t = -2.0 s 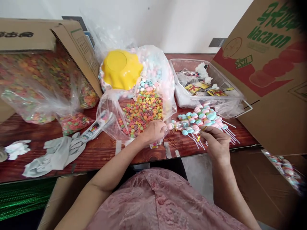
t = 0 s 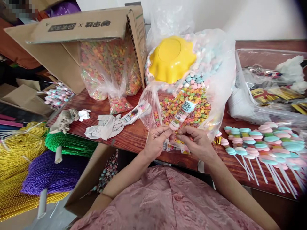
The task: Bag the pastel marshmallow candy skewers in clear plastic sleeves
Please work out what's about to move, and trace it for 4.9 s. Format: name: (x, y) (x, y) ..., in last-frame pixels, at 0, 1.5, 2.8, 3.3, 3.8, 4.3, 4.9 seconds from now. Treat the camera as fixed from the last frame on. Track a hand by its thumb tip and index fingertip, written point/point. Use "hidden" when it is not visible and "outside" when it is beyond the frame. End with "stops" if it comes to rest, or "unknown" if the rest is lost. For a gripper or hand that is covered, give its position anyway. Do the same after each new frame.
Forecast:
sleeved pastel marshmallow skewer: (182, 115) (190, 125) (219, 189) (188, 175) (175, 138) (172, 143) hidden
gold twist tie: (176, 132) hidden (185, 158) (182, 153) hidden hidden hidden
left hand: (173, 131)/(174, 135) (177, 138)/(176, 145) (185, 172)/(181, 172) (187, 153)/(180, 152) (182, 123)/(185, 114) (173, 138)/(177, 136) unknown
right hand: (177, 135)/(177, 138) (181, 141)/(172, 133) (191, 170)/(181, 168) (187, 159)/(185, 159) (183, 132)/(184, 140) (176, 139)/(179, 140) (185, 153)/(184, 153)

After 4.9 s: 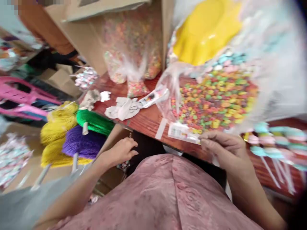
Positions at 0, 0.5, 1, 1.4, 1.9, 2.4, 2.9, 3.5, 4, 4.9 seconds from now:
pastel marshmallow skewer: hidden hidden hidden hidden hidden (260, 139) (271, 141) (292, 127) (286, 166) (214, 144)
clear printed plastic sleeve: hidden hidden hidden hidden hidden hidden hidden (196, 132) (199, 139) (194, 135)
right hand: (205, 140)/(203, 140) (288, 173)/(288, 168) (245, 155)/(239, 150) (224, 126)/(218, 116) (260, 137)/(248, 129) (278, 167)/(273, 169) (297, 167)/(287, 156) outside outside (268, 160)/(262, 160)

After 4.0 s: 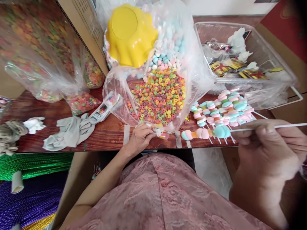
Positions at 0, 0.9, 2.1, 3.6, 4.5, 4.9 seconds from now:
pastel marshmallow skewer: (205, 134) (168, 135) (163, 137) (162, 141) (155, 144) (149, 135)
clear printed plastic sleeve: (159, 134) (154, 133) (159, 138) (159, 143) (155, 146) (149, 136)
left hand: (154, 134)/(154, 137) (158, 136)/(155, 138) (172, 144)/(165, 137) (175, 153)/(171, 142) (159, 135)/(161, 135) (152, 120)/(150, 125)
right hand: (255, 127)/(248, 130) (195, 135)/(192, 137) (180, 127)/(181, 134) (177, 132)/(178, 138) (164, 124)/(164, 130) (162, 116)/(157, 113)

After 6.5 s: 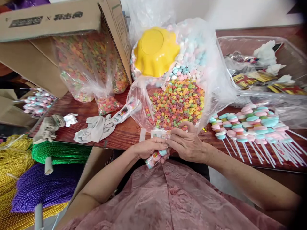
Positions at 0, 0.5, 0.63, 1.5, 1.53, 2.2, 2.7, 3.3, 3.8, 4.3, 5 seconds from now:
pastel marshmallow skewer: (156, 157) (150, 156) (149, 156) (176, 154) (175, 154) (172, 150) (165, 150) (166, 154) (156, 166) (165, 152) (163, 147)
clear printed plastic sleeve: (155, 158) (149, 158) (147, 158) (176, 154) (175, 154) (172, 150) (165, 150) (166, 154) (154, 166) (165, 152) (163, 147)
gold twist tie: hidden hidden hidden hidden hidden (173, 138) (167, 137) (171, 140) (174, 160) (171, 157) hidden
left hand: (169, 147)/(167, 154) (163, 145)/(158, 151) (163, 147)/(158, 154) (182, 148)/(179, 154) (183, 147)/(179, 153) (179, 141)/(176, 149) (171, 141)/(169, 147) (177, 148)/(170, 154) (177, 176)/(173, 172) (169, 155)/(165, 155) (172, 151)/(170, 145)
right hand: (171, 144)/(166, 145) (167, 142)/(164, 142) (166, 148)/(158, 146) (217, 151)/(215, 152) (217, 150)/(215, 152) (181, 146)/(172, 143) (174, 143)/(174, 131) (173, 150)/(178, 153) (181, 168)/(173, 172) (176, 156)/(176, 161) (168, 137)/(169, 143)

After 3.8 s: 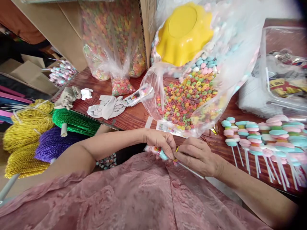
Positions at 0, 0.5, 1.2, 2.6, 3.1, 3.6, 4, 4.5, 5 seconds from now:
pastel marshmallow skewer: (157, 151) (169, 141) (168, 136) hidden hidden hidden hidden hidden hidden
clear printed plastic sleeve: (155, 151) (169, 141) (168, 136) hidden hidden hidden hidden hidden hidden
pastel marshmallow skewer: hidden hidden hidden (265, 139) (280, 140) (241, 138) (199, 138) (188, 141) (183, 141)
clear printed plastic sleeve: hidden hidden hidden hidden hidden (181, 129) (177, 128) (177, 134) (175, 137)
left hand: (176, 165)/(173, 160) (173, 144)/(169, 142) (177, 141)/(176, 136) (174, 132)/(177, 132) (176, 131)/(177, 131) (174, 130)/(172, 132) (175, 131)/(172, 133) (177, 139)/(179, 134) (180, 144)/(174, 138)
right hand: (182, 160)/(173, 161) (179, 148)/(177, 153) (176, 128)/(176, 133) (279, 159)/(272, 155) outside/(304, 156) (260, 164)/(258, 160) (229, 157)/(222, 152) (221, 157)/(210, 154) (208, 154)/(198, 151)

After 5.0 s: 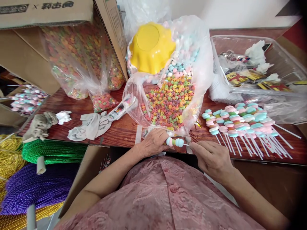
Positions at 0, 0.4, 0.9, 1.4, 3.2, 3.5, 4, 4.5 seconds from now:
pastel marshmallow skewer: (174, 142) (171, 144) (170, 142) (165, 140) (161, 136) (160, 141) (162, 144) (162, 140)
clear printed plastic sleeve: (166, 141) (165, 143) (161, 141) (156, 139) (157, 136) (157, 141) (162, 144) (158, 140)
left hand: (172, 145)/(166, 141) (170, 143)/(166, 141) (167, 145)/(177, 133) (149, 140)/(152, 138) (156, 141)/(158, 139) (158, 144)/(158, 143) (168, 156)/(167, 151) (160, 149)/(157, 145)
right hand: (197, 148)/(189, 148) (192, 149)/(191, 154) (187, 145)/(185, 150) (187, 143)/(182, 143) (177, 139)/(174, 138) (177, 142)/(175, 147) (174, 145)/(171, 148) (182, 139)/(178, 143)

